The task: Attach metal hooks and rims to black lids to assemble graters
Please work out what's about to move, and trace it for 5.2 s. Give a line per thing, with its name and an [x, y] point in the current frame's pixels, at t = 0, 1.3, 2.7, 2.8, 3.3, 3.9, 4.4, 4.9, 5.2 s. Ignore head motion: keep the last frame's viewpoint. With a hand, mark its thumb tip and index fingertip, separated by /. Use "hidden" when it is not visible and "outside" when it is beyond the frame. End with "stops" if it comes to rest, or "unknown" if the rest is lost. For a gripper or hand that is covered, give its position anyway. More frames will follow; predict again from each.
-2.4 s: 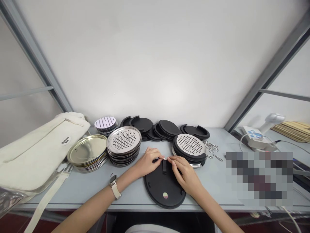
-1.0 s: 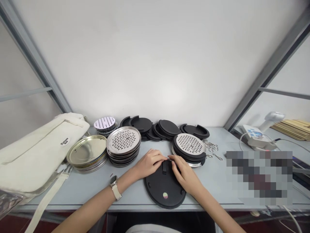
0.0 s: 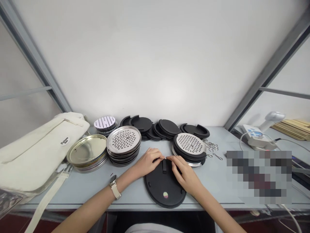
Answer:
right hand: [173, 164]/[166, 159] [173, 164]/[166, 161] [174, 163]/[166, 158] [173, 163]/[165, 158] [172, 163]/[166, 162] [172, 163]/[167, 166] stops

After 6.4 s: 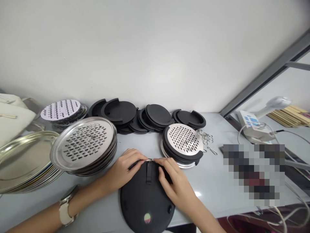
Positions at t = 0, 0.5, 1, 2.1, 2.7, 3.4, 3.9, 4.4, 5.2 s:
small metal hook: [150, 160] [149, 160] [150, 164] [148, 165] [148, 165] [149, 166] stops
left hand: [142, 161]/[147, 163] [143, 163]/[148, 164] [144, 163]/[150, 162] [144, 166]/[147, 167] [144, 166]/[145, 167] [143, 169]/[146, 169] stops
right hand: [160, 170]/[153, 162] [161, 172]/[152, 160] [161, 172]/[151, 164] [160, 174]/[149, 166] [160, 174]/[149, 168] [160, 174]/[150, 171] [161, 175]/[152, 172] [160, 176]/[149, 169] [158, 178]/[146, 174]

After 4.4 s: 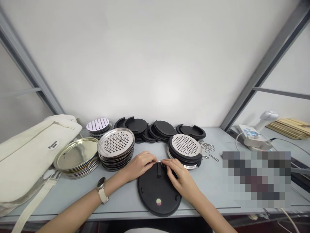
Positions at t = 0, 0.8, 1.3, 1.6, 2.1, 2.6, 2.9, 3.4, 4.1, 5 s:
left hand: [155, 163]/[157, 164] [155, 163]/[158, 165] [156, 163]/[159, 164] [155, 162]/[161, 158] [155, 163]/[159, 164] [154, 163]/[159, 164] [152, 161]/[159, 160] [156, 162]/[157, 163] stops
right hand: [168, 168]/[159, 162] [167, 169]/[158, 166] [168, 169]/[160, 161] [168, 169]/[160, 158] [167, 171]/[162, 158] [165, 173]/[157, 165] [164, 176]/[155, 165] [167, 171]/[158, 166] [168, 169]/[162, 167] [166, 172]/[157, 163]

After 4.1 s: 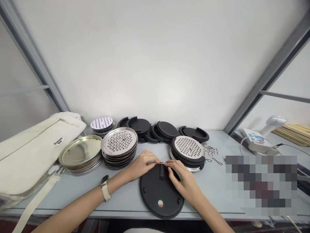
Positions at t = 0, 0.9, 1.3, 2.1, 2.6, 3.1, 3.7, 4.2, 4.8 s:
right hand: [170, 170]/[165, 168] [168, 173]/[159, 164] [167, 172]/[158, 163] [169, 172]/[160, 164] [170, 171]/[161, 166] [171, 170]/[163, 165] [171, 169]/[164, 168] [171, 169]/[166, 171] [169, 170]/[163, 168]

